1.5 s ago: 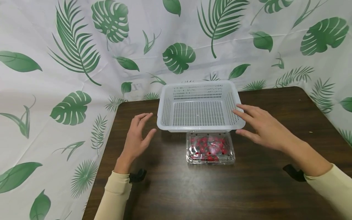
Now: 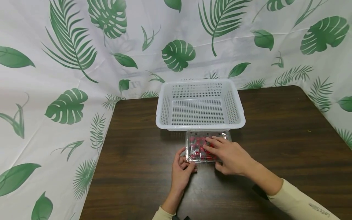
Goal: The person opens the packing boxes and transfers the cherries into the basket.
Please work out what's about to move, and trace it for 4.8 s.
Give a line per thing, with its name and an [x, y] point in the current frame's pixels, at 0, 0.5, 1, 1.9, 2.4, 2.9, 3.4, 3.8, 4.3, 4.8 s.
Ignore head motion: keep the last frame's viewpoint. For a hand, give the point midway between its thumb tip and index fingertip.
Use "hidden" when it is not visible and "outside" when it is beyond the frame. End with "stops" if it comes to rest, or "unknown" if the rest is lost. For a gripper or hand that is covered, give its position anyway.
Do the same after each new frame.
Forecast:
clear plastic clamshell box: [208, 147] [208, 147] [208, 147] [207, 149] [207, 154] [208, 160] [205, 165] [208, 165] [206, 160] [205, 153]
left hand: [192, 155] [192, 155] [191, 155] [190, 154] [189, 156] [186, 161] [188, 176] [188, 172] [185, 159] [185, 151]
right hand: [211, 155] [210, 154] [209, 154] [209, 149] [213, 145] [218, 138] [233, 133] [247, 138] [257, 147] [254, 149]

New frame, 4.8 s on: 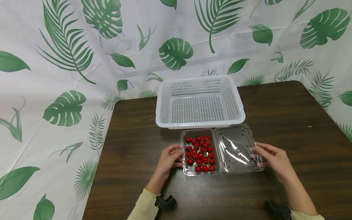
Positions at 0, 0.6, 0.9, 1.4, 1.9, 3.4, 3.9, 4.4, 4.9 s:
red cherry: hidden hidden hidden hidden hidden [195, 153] [197, 149] [212, 128] [225, 116]
right hand: [255, 146] [252, 146] [253, 145] [260, 138] [234, 140] [193, 155] [195, 150] [211, 129] [223, 116]

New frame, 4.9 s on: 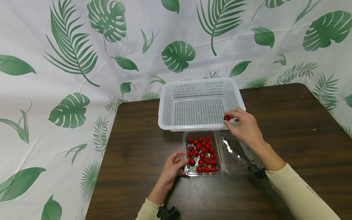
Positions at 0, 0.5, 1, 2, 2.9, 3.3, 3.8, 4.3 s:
red cherry: [227, 118] [226, 118] [214, 108] stops
red cherry: hidden hidden [199, 146] [199, 147] [202, 146] [204, 142] [218, 127] [227, 118]
right hand: [226, 118] [226, 118] [218, 123] [204, 148] [200, 148] [202, 144] [216, 127] [225, 118]

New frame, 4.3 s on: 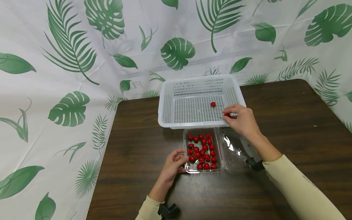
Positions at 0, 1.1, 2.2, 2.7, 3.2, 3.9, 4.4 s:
red cherry: [227, 116] [209, 107] stops
red cherry: hidden hidden [196, 156] [199, 154] [205, 142] [220, 117] [221, 117]
right hand: [225, 115] [201, 145] [194, 157] [197, 153] [207, 137] [222, 115] [224, 114]

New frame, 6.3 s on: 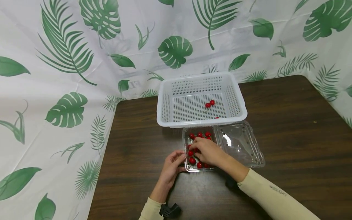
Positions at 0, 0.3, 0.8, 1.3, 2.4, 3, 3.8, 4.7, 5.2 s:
red cherry: [195, 150] [196, 150] [197, 148] [200, 143] [219, 115] stops
pair of red cherries: [191, 157] [191, 157] [191, 157] [191, 157] [191, 157] [191, 157] [191, 157] [192, 154] [195, 144]
right hand: [193, 152] [194, 152] [195, 151] [197, 145] [218, 116] [218, 115] [193, 151] [194, 150] [198, 141]

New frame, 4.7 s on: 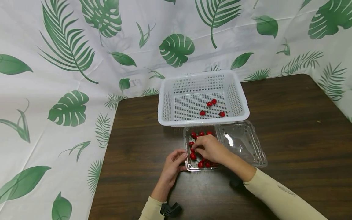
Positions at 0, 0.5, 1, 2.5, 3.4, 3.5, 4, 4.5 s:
pair of red cherries: [193, 154] [196, 144] [203, 131] hidden hidden hidden hidden hidden
right hand: [195, 150] [199, 141] [209, 128] [225, 112] [210, 155] [212, 155] [206, 156] [207, 155]

